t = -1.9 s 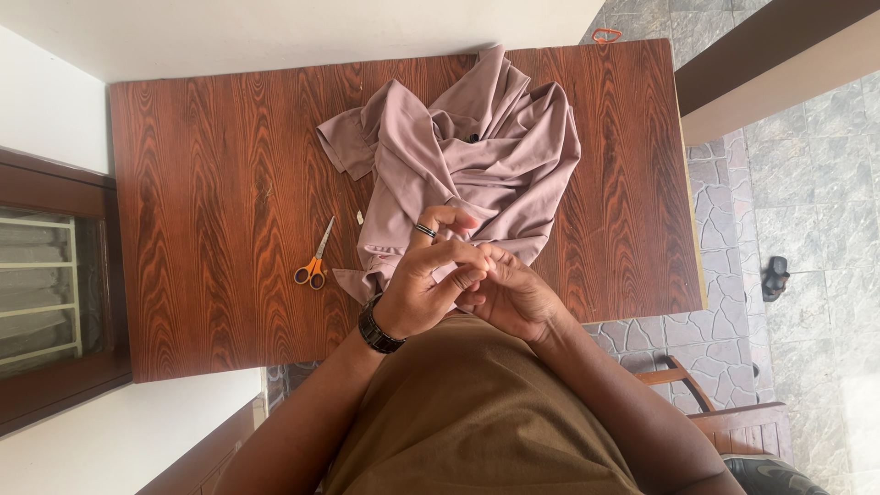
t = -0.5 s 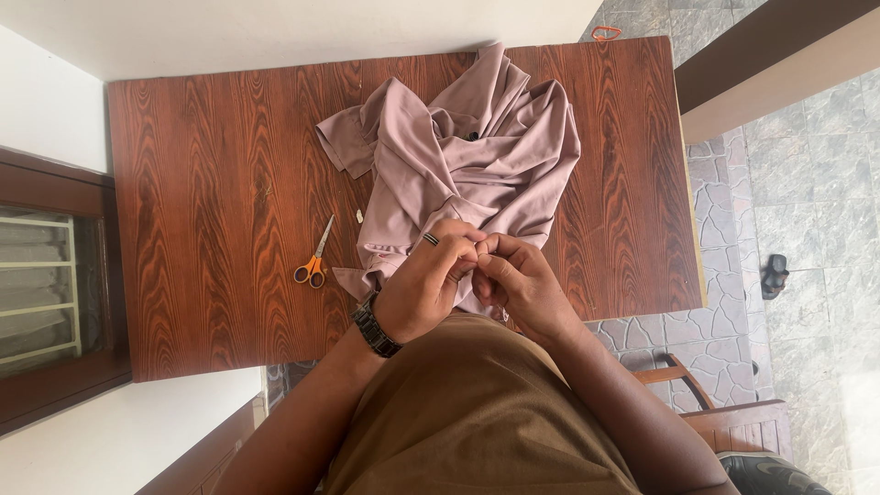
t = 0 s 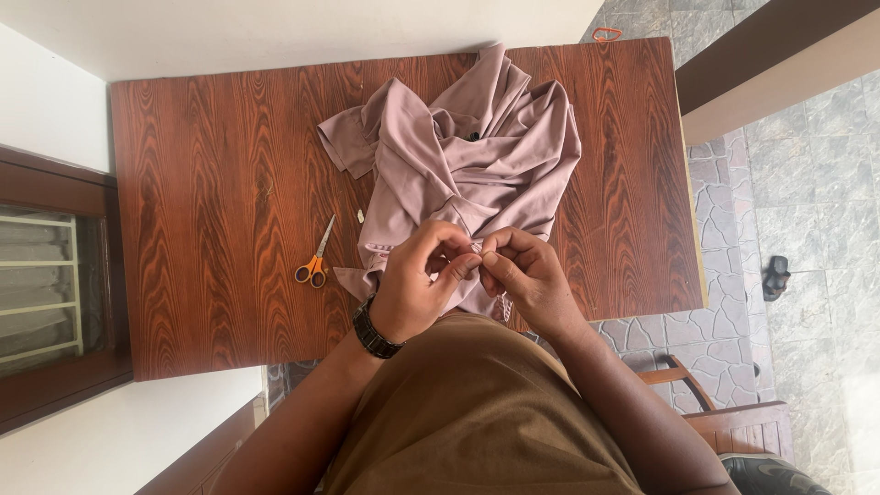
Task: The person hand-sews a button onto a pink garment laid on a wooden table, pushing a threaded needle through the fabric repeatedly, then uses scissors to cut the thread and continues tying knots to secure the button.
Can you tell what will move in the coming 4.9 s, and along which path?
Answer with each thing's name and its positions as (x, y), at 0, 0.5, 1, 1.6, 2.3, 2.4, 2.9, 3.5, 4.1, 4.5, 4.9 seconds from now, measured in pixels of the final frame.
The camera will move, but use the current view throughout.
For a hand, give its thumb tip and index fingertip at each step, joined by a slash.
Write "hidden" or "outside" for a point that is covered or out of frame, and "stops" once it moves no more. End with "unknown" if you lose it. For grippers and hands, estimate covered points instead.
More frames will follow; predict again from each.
right hand: (488, 255)/(482, 259) (488, 256)/(483, 256) (485, 254)/(489, 242) (485, 253)/(485, 243) (479, 260)/(477, 247) (477, 260)/(474, 248) (478, 250)/(455, 250) (484, 264)/(458, 257) (489, 241)/(477, 248) (487, 241)/(476, 245) (483, 251)/(470, 259)

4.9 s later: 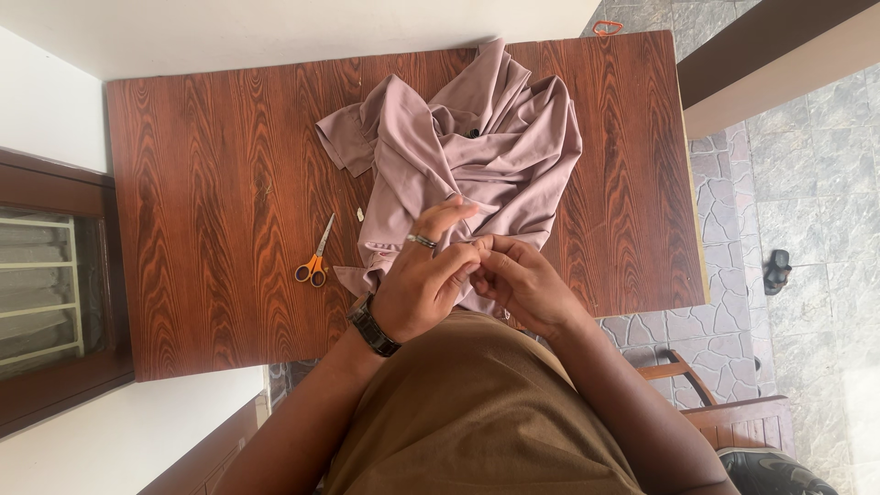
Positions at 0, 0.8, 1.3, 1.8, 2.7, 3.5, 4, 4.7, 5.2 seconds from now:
sewing needle with thread: hidden (477, 246) hidden hidden hidden (465, 245) (364, 214) (280, 187) (401, 273)
left hand: (474, 261)/(473, 254) (479, 255)/(469, 248) (474, 251)/(474, 243) (473, 249)/(473, 248) (473, 259)/(470, 256) (468, 241)/(462, 243) (357, 199)/(360, 204) (274, 182)/(274, 187) (404, 272)/(388, 262)
right hand: (484, 250)/(471, 258) (489, 255)/(481, 253) (484, 255)/(484, 245) (483, 250)/(485, 243) (479, 262)/(480, 255) (454, 295)/(439, 280) (468, 302)/(463, 300) (507, 282)/(507, 282) (543, 231)/(540, 224)

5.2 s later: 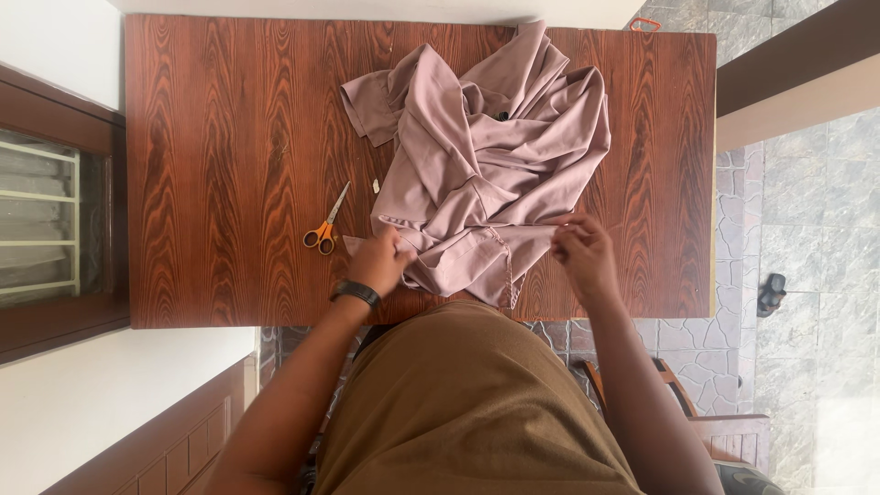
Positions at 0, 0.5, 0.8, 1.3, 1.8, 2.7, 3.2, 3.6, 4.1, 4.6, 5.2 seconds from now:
sewing needle with thread: (410, 252) hidden hidden hidden hidden hidden hidden hidden hidden hidden (374, 196)
left hand: (412, 251)/(397, 238) (435, 253)/(425, 255) (430, 241)/(419, 243) (401, 228)/(395, 225) (395, 210)/(389, 206) (434, 295)/(443, 261) (398, 233)/(403, 233) (391, 219)/(391, 219) (368, 239)/(361, 232) (367, 247)/(363, 232) (376, 201)/(380, 196)
right hand: (559, 226)/(557, 219) (461, 275)/(452, 258) (489, 257)/(488, 252) (557, 241)/(557, 234) (540, 243)/(540, 237) (533, 279)/(522, 246) (534, 278)/(524, 249) (529, 276)/(524, 248) (514, 267)/(522, 258) (526, 269)/(524, 265) (576, 242)/(576, 235)

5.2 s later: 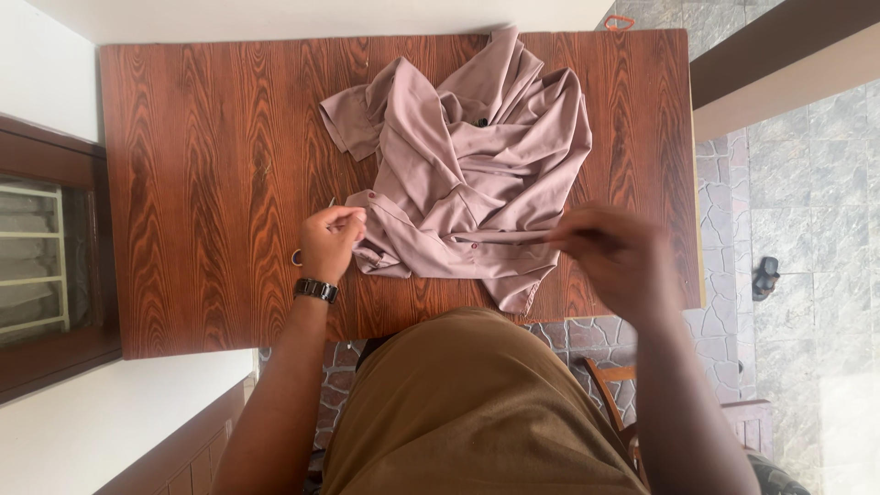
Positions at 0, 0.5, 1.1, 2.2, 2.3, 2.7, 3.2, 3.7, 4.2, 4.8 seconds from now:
sewing needle with thread: (360, 210) (460, 253) (469, 265) hidden hidden hidden hidden (457, 245) stops
left hand: (363, 215)/(366, 210) (454, 254)/(454, 250) (469, 263)/(483, 244) (428, 252)/(430, 250) (414, 261)/(420, 259) (367, 269)/(366, 267) (466, 256)/(464, 248) (454, 245)/(451, 244) stops
right hand: (560, 244)/(559, 237) (475, 265)/(475, 253) (479, 274)/(478, 267) (518, 268)/(520, 260) (520, 267)/(522, 259) (504, 261)/(505, 253) (507, 265)/(507, 255) (498, 253)/(503, 251) (467, 269)/(469, 268) (471, 261)/(478, 256)

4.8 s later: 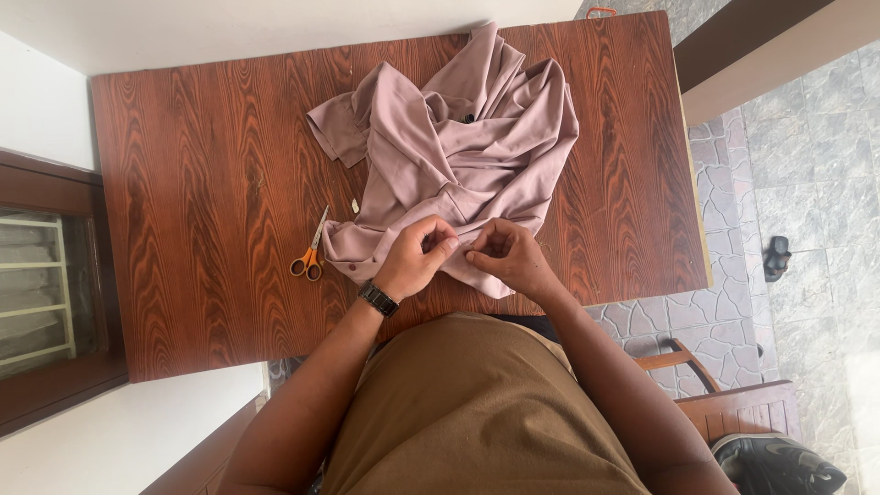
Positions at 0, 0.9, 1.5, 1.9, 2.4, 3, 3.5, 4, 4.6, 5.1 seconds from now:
sewing needle with thread: (458, 241) (451, 245) (457, 249) (458, 249) (461, 247) (461, 246) (463, 242) (475, 248) (441, 230) (253, 175)
left hand: (456, 241)/(452, 243) (443, 247)/(446, 248) (446, 254)/(452, 251) (445, 259)/(454, 253) (445, 252)/(457, 249) (450, 251)/(458, 250) (454, 247)/(460, 236) (462, 257)/(475, 245) (438, 233)/(436, 225) (243, 176)/(235, 172)

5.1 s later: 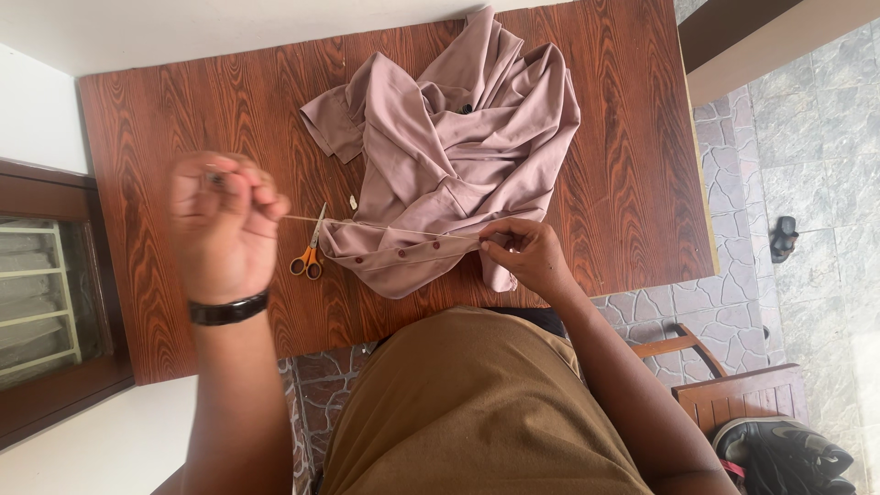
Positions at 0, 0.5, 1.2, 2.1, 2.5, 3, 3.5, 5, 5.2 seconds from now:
sewing needle with thread: (245, 179) (286, 176) (471, 242) (469, 245) (473, 250) (470, 250) (394, 172) (400, 181) (360, 177)
left hand: (234, 180)/(226, 177) (276, 179)/(277, 171) (467, 249)/(468, 242) (472, 251)/(468, 241) (472, 257)/(477, 241) (469, 245)/(471, 247) (418, 200)/(408, 183) (393, 181)/(391, 178) (357, 173)/(352, 167)
right hand: (485, 246)/(482, 236) (485, 244)/(484, 236) (481, 251)/(478, 239) (477, 253)/(477, 218) (483, 251)/(483, 215) (479, 254)/(480, 226) (476, 258)/(483, 234) (481, 261)/(476, 250) (481, 263)/(477, 253)

